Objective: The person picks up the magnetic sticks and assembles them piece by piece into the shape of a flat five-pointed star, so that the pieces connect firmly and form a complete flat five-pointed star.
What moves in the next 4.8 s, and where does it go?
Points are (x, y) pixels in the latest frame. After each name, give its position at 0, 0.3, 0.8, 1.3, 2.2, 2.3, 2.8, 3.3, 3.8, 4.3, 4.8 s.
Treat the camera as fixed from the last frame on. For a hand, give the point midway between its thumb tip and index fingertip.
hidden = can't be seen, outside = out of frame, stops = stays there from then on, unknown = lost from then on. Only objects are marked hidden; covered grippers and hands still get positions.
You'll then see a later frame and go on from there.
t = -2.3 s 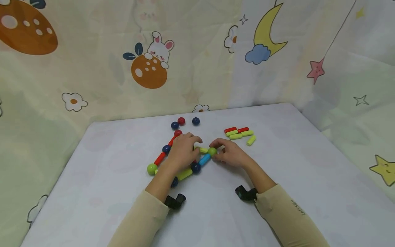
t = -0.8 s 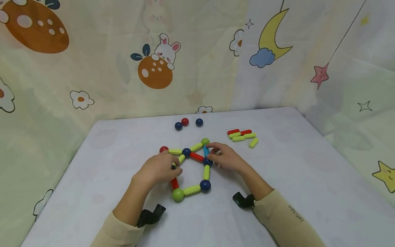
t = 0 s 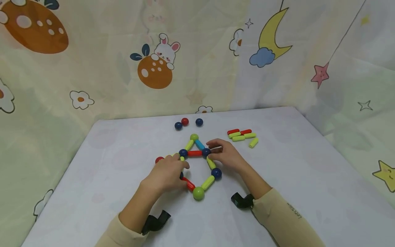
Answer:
yellow-green magnetic stick: (238, 139) (238, 139) (238, 139) (238, 139) (236, 139) (236, 139) (237, 144) (225, 146) (218, 152) stops
left hand: (191, 179) (207, 191) (205, 191) (205, 190) (207, 185) (207, 185) (207, 185) (207, 185) (206, 186) stops
right hand: (208, 151) (207, 153) (206, 153) (206, 153) (240, 140) (240, 140) (239, 145) (226, 147) (218, 153) (219, 154) (241, 139)

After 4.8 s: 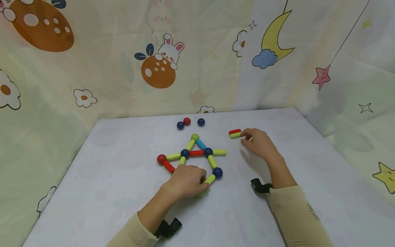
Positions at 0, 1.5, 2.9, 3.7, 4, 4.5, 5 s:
yellow-green magnetic stick: hidden (254, 147) (228, 162) (225, 165) (223, 165) (212, 165) (212, 165)
left hand: (207, 187) (207, 188) (205, 186) (206, 186) (205, 187) (193, 190) (193, 190)
right hand: (243, 139) (257, 148) (231, 163) (227, 165) (226, 156) (215, 131) (208, 123)

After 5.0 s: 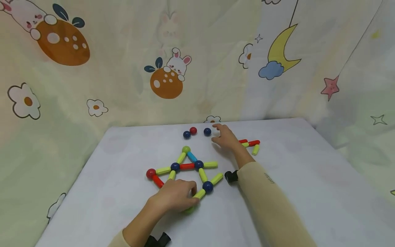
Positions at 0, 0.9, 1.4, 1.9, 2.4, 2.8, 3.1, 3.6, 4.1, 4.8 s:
yellow-green magnetic stick: (217, 179) (217, 179) (217, 179) (217, 179) (217, 179) (217, 179) (220, 172) (219, 171) stops
dark blue magnetic ball: (207, 132) (211, 138) (218, 146) (221, 158) (222, 160) (222, 160) (222, 161) (222, 162) (222, 163) (221, 159)
left hand: (198, 201) (199, 202) (210, 174) (210, 162) (211, 161) (218, 165) (220, 175) (218, 173) (218, 173) (182, 170)
right hand: (214, 132) (210, 139) (217, 145) (221, 158) (221, 159) (221, 160) (221, 160) (221, 161) (221, 161) (223, 156)

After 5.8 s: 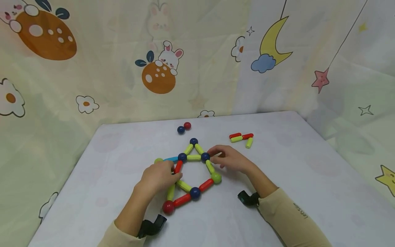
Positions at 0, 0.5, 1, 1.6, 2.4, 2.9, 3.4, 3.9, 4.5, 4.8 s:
yellow-green magnetic stick: (249, 143) (249, 143) (249, 143) (249, 144) (238, 150) (223, 156) (219, 160) stops
left hand: (178, 178) (183, 172) (189, 170) (188, 171) unknown
right hand: (209, 157) (213, 155) (242, 138) (248, 144) (241, 151) (225, 157) (222, 160) (244, 139) (247, 141) (247, 144)

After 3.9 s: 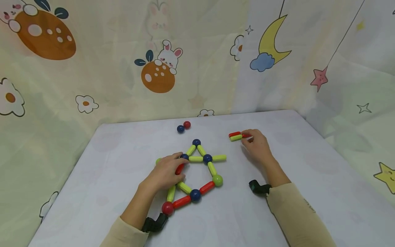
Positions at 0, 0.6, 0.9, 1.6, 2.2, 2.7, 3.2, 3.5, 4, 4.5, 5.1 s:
red magnetic stick: (247, 135) (246, 138) (247, 140) (249, 146) (233, 162) (227, 173) stops
right hand: (244, 138) (246, 139) (246, 143) (248, 149) (231, 166) (224, 178) (224, 178) (224, 164) (206, 132) (185, 123) (179, 132)

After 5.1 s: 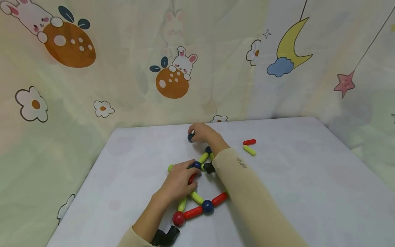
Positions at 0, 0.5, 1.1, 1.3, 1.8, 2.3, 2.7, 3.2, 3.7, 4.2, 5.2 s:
dark blue magnetic ball: (191, 138) (191, 139) (208, 141) (215, 141) (239, 155) (246, 167) (246, 169) (245, 172) stops
left hand: (200, 180) (200, 179) (200, 179) (200, 180) (200, 180) (200, 179) (200, 179) (211, 177) (244, 187) (241, 183) (240, 184)
right hand: (192, 138) (189, 140) (207, 141) (215, 141) (240, 154) (247, 166) (245, 169) stops

